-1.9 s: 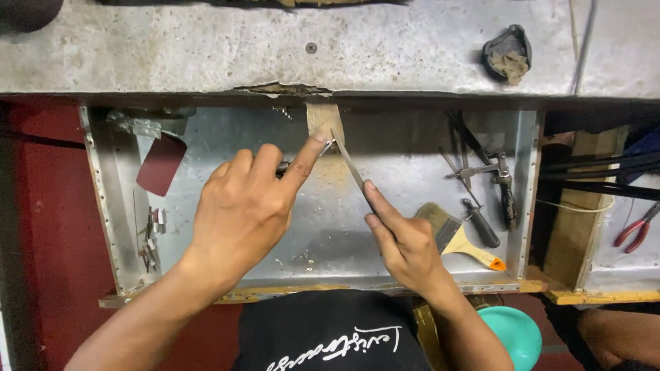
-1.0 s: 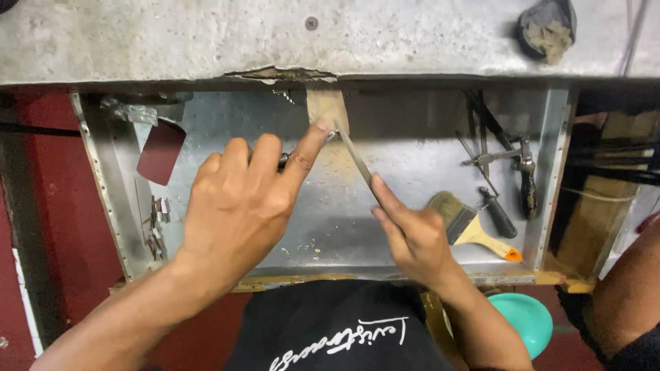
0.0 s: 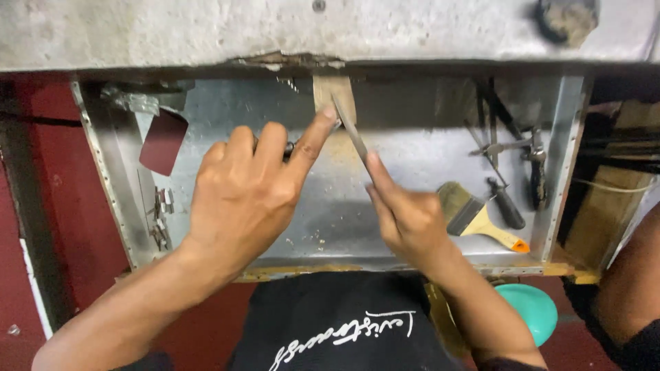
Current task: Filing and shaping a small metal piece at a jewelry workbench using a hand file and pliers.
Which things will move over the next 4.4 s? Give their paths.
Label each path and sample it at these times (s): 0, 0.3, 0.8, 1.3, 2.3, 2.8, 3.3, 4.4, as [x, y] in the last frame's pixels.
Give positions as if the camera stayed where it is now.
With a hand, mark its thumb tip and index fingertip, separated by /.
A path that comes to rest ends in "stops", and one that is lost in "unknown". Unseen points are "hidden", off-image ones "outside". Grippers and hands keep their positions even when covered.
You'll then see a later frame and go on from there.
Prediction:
metal hand file: [359, 144] [357, 144] [361, 151] [355, 150] [362, 159] [342, 132] [385, 134] [367, 163]
left hand: [268, 142]/[328, 107] [265, 146]/[326, 109] [254, 145]/[326, 108] [259, 145]/[324, 110] [264, 152]/[326, 116] [270, 146]/[325, 115] [297, 177]/[305, 130] [296, 169]/[317, 116]
right hand: [372, 188]/[375, 161] [370, 188]/[371, 161] [380, 195]/[377, 160] [379, 195]/[377, 161] [378, 199]/[382, 168] [364, 181]/[363, 148] [378, 182]/[399, 132] [372, 202]/[377, 169]

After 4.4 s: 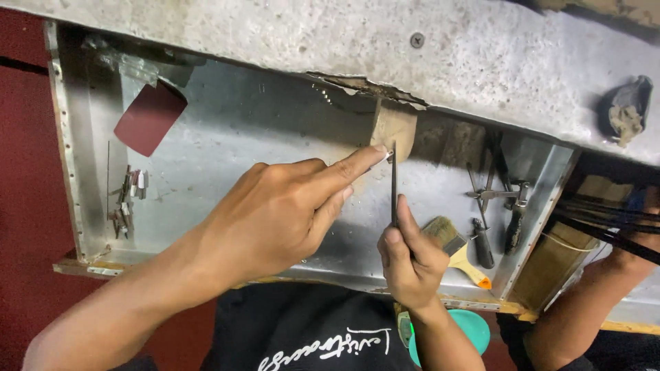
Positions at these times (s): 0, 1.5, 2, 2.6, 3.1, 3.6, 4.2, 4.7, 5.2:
metal hand file: [394, 194] [439, 255] [426, 262] [419, 267] [434, 253] [420, 263] [420, 261] [420, 267] [416, 268]
red-handled pliers: hidden [363, 303] [357, 310] [354, 316] [352, 318] [353, 316] [351, 317] [346, 321] [338, 322]
small metal piece: [391, 154] [403, 289] [394, 291] [391, 304] [390, 306] [389, 308] [386, 305] [381, 307] [378, 310]
left hand: [341, 195]/[381, 147] [393, 307]/[386, 279] [387, 303]/[383, 289] [382, 308]/[380, 293] [371, 308]/[371, 298] [378, 307]/[373, 295] [380, 311]/[373, 294] [373, 312]/[364, 300] [365, 314]/[357, 295]
right hand: [391, 233]/[404, 202] [402, 285]/[397, 272] [390, 291]/[391, 278] [391, 295]/[386, 277] [396, 288]/[391, 275] [387, 294]/[387, 279] [389, 293]/[386, 278] [385, 295]/[385, 282] [380, 302]/[381, 284]

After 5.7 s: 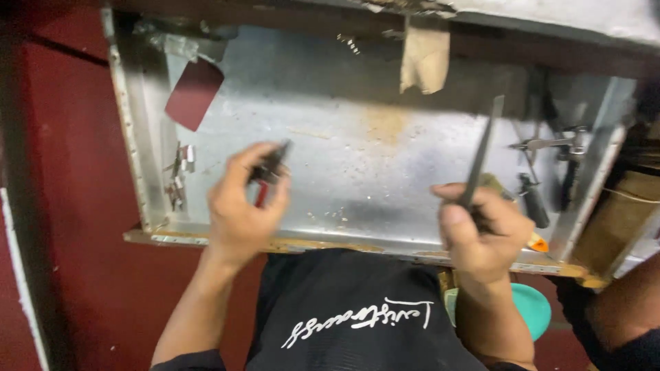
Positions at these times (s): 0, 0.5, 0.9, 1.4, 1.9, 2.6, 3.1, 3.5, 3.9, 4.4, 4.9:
metal hand file: [478, 163] [480, 154] [524, 157] [504, 154] [473, 155] [415, 199] [447, 209] [494, 189] [498, 187] [459, 128] [434, 122]
red-handled pliers: [267, 173] [268, 194] [218, 172] [267, 164] [268, 164] [338, 176] [376, 175] [375, 210] [384, 219] [371, 127] [364, 106]
small metal piece: hidden hidden hidden hidden hidden hidden [408, 197] [427, 198] [430, 197] [421, 96] [428, 89]
left hand: [281, 174]/[269, 143] [277, 204]/[276, 163] [227, 176]/[216, 164] [269, 173]/[263, 160] [267, 176]/[260, 166] [359, 188]/[357, 173] [405, 199]/[401, 181] [378, 225]/[411, 182] [375, 237]/[423, 194] [359, 129]/[403, 91] [350, 97]/[421, 79]
right hand: [449, 207]/[441, 194] [449, 193]/[443, 183] [473, 187]/[475, 163] [466, 187]/[467, 158] [458, 183]/[455, 159] [383, 207]/[391, 193] [408, 203]/[413, 193] [432, 200]/[432, 194] [433, 199]/[434, 190] [470, 171]/[459, 162] [448, 178]/[457, 147]

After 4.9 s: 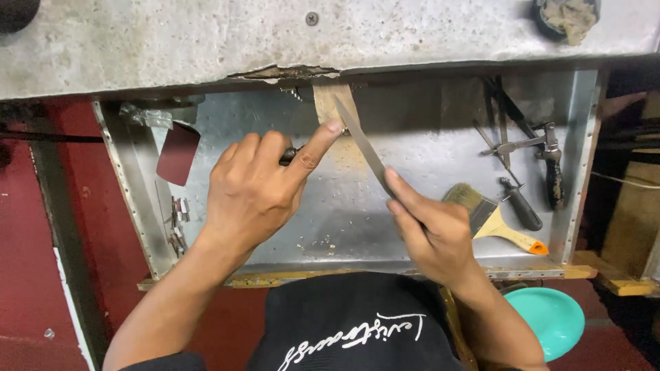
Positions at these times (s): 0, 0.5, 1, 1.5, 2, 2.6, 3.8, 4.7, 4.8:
metal hand file: [369, 155] [373, 160] [364, 150] [365, 136] [369, 149] [370, 149] [364, 140] [366, 141] [374, 168]
right hand: [394, 203]/[393, 175] [398, 210]/[398, 183] [389, 198]/[386, 173] [396, 184]/[393, 163] [406, 191]/[392, 187] [413, 193]/[393, 188] [393, 181]/[390, 173] [394, 183]/[390, 176] [400, 209]/[396, 198]

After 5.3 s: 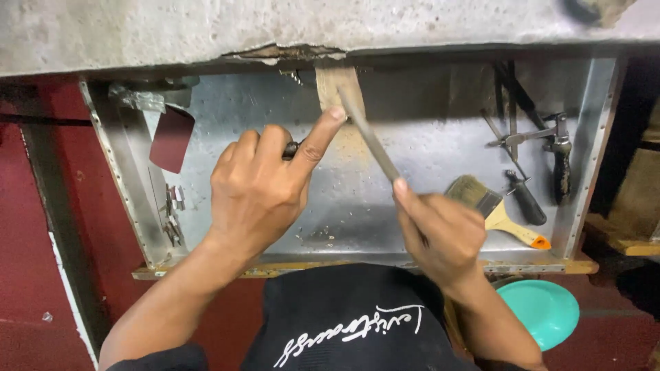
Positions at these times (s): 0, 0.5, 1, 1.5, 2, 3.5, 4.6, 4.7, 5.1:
metal hand file: [375, 146] [374, 143] [378, 156] [383, 165] [378, 155] [403, 143] [362, 134] [377, 152] [367, 137]
red-handled pliers: [292, 150] [291, 150] [290, 152] [292, 150] [291, 150] [336, 258] [289, 153] stops
small metal piece: hidden hidden hidden hidden hidden [393, 220] [341, 121] stops
left hand: [286, 141]/[336, 113] [279, 139]/[337, 113] [283, 141]/[334, 114] [280, 142]/[335, 114] [280, 141]/[335, 114] [322, 284]/[382, 218] [265, 151]/[331, 108] [260, 155]/[333, 108] [258, 153]/[332, 106]
right hand: [404, 191]/[402, 183] [408, 188]/[404, 179] [412, 201]/[403, 190] [403, 205]/[406, 192] [401, 198]/[405, 184] [398, 219]/[388, 211] [398, 187]/[385, 168] [411, 208]/[401, 187] [423, 193]/[389, 173]

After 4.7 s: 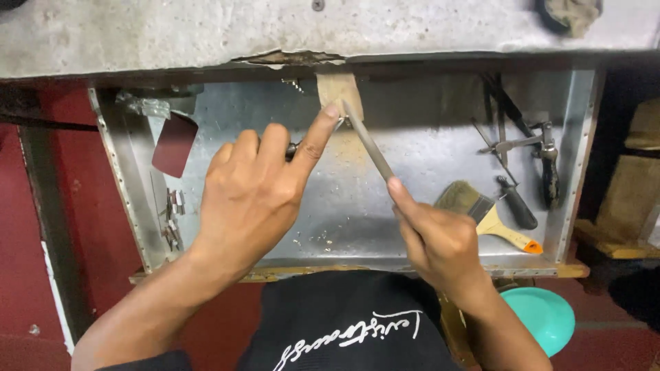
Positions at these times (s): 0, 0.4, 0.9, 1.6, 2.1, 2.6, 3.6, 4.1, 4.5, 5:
metal hand file: [374, 153] [365, 139] [373, 153] [359, 131] [368, 149] [375, 162] [377, 155] [374, 133] [378, 155] [366, 165]
left hand: [265, 151]/[333, 108] [263, 149]/[333, 106] [266, 153]/[333, 105] [269, 148]/[330, 108] [270, 145]/[332, 109] [274, 145]/[333, 110] [304, 163]/[328, 120] [298, 157]/[333, 115] [302, 160]/[327, 112] [310, 165]/[328, 114]
right hand: [408, 208]/[398, 185] [418, 193]/[386, 172] [401, 209]/[396, 187] [402, 186]/[381, 165] [394, 200]/[395, 175] [400, 211]/[402, 185] [404, 207]/[400, 171] [405, 182]/[398, 148] [395, 207]/[396, 176] [369, 213]/[377, 180]

